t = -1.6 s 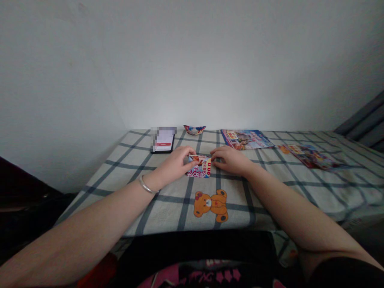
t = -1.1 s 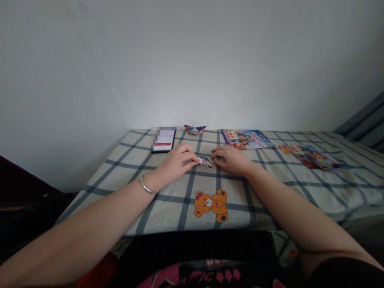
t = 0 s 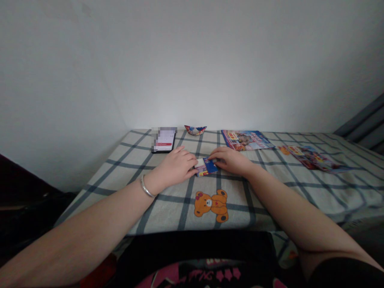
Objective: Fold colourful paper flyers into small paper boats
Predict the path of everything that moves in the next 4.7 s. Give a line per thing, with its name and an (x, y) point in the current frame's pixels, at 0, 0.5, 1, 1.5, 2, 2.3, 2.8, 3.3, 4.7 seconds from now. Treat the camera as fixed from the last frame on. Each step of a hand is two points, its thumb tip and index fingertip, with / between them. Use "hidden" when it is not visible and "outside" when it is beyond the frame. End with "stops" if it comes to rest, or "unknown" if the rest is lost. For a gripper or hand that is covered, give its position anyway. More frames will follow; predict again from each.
left hand: (197, 171)/(197, 165) (199, 173)/(203, 168) (199, 169)/(198, 169) (199, 168)/(197, 169) (197, 166)/(194, 168) (197, 167)/(195, 168) (198, 168)/(196, 170) (198, 167)/(198, 165) (203, 166)/(206, 165)
right hand: (215, 162)/(208, 161) (214, 165)/(205, 166) (216, 167)/(211, 169) (213, 166)/(213, 167) (215, 164)/(215, 166) (217, 162)/(218, 165) (215, 164)/(221, 168) (210, 162)/(213, 164) (209, 167)/(207, 160)

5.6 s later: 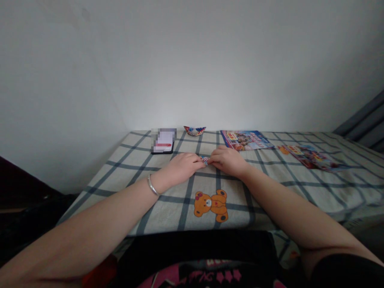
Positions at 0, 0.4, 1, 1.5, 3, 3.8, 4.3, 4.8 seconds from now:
left hand: (199, 167)/(204, 167) (198, 167)/(202, 168) (191, 170)/(196, 175) (192, 172)/(194, 177) (198, 166)/(204, 157) (197, 169)/(206, 159) (196, 169)/(204, 163) (196, 172)/(205, 167)
right hand: (211, 163)/(208, 165) (214, 161)/(211, 165) (221, 159)/(216, 163) (223, 161)/(216, 161) (210, 161)/(210, 163) (209, 162)/(205, 157) (211, 160)/(205, 154) (214, 157)/(207, 157)

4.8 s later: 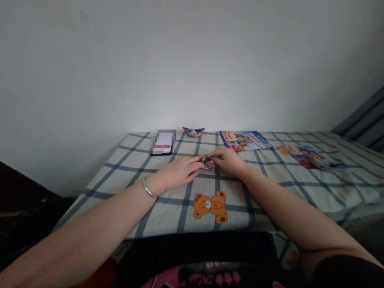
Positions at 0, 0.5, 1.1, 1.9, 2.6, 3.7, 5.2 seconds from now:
left hand: (196, 173)/(204, 168) (196, 174)/(206, 158) (201, 173)/(207, 158) (203, 167)/(202, 156) (198, 165)/(207, 162) (197, 169)/(205, 161) (200, 164)/(200, 157)
right hand: (213, 158)/(206, 158) (215, 158)/(208, 160) (215, 158)/(212, 160) (208, 161)/(210, 164) (210, 164)/(206, 163) (204, 173)/(204, 161) (203, 173)/(205, 171)

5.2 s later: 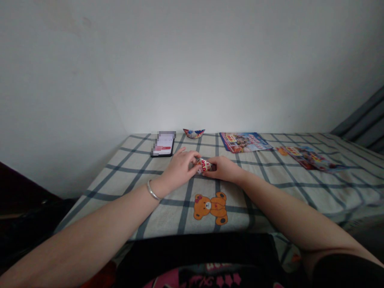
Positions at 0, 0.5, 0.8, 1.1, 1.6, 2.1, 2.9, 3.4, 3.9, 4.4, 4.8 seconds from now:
left hand: (200, 166)/(200, 159) (202, 166)/(199, 168) (199, 165)/(195, 168) (201, 167)/(195, 169) (201, 167)/(195, 169) (199, 164)/(198, 167) (199, 164)/(194, 165) (197, 164)/(193, 167) (197, 161)/(199, 160) (199, 163)/(197, 165) (200, 165)/(199, 167)
right hand: (203, 175)/(205, 173) (204, 168)/(209, 169) (203, 167)/(206, 167) (204, 165)/(207, 168) (204, 165)/(204, 166) (203, 166)/(205, 166) (206, 162)/(208, 163) (206, 163)/(208, 162) (207, 161)/(209, 162) (205, 163)/(204, 161) (203, 165)/(202, 166)

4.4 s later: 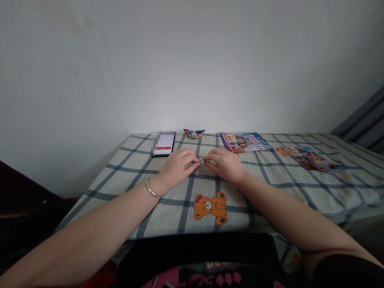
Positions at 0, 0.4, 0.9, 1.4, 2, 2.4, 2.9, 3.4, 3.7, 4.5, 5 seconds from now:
left hand: (199, 163)/(197, 164) (200, 165)/(199, 167) (197, 162)/(199, 164) (195, 161)/(198, 160) (198, 160)/(198, 162) (194, 158)/(195, 158) (188, 157)/(193, 158) (185, 156)/(191, 157) (194, 159)/(197, 159) (196, 163)/(200, 165) (197, 164)/(202, 167)
right hand: (205, 163)/(204, 161) (203, 165)/(202, 166) (206, 162)/(205, 163) (206, 160)/(206, 162) (206, 160)/(206, 162) (210, 158)/(210, 159) (214, 157)/(210, 157) (217, 158)/(213, 157) (213, 157)/(209, 158) (211, 167)/(207, 164) (212, 166)/(209, 167)

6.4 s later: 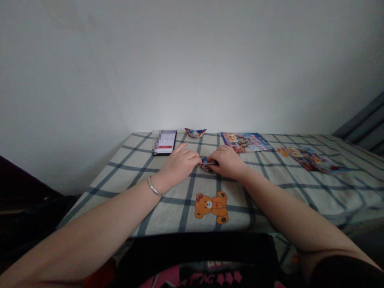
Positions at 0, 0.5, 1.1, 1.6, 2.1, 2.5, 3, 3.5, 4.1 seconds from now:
left hand: (196, 162)/(199, 164) (194, 160)/(193, 160) (197, 163)/(189, 165) (201, 166)/(196, 166) (200, 165)/(197, 164) (199, 166)/(197, 162) (193, 163)/(195, 164) (189, 160)/(190, 163) (197, 166)/(198, 161)
right hand: (210, 166)/(209, 164) (212, 162)/(214, 159) (210, 164)/(212, 163) (207, 167)/(210, 167) (207, 166)/(209, 166) (204, 168)/(207, 164) (213, 164)/(212, 165) (218, 165)/(217, 165) (213, 161)/(211, 163)

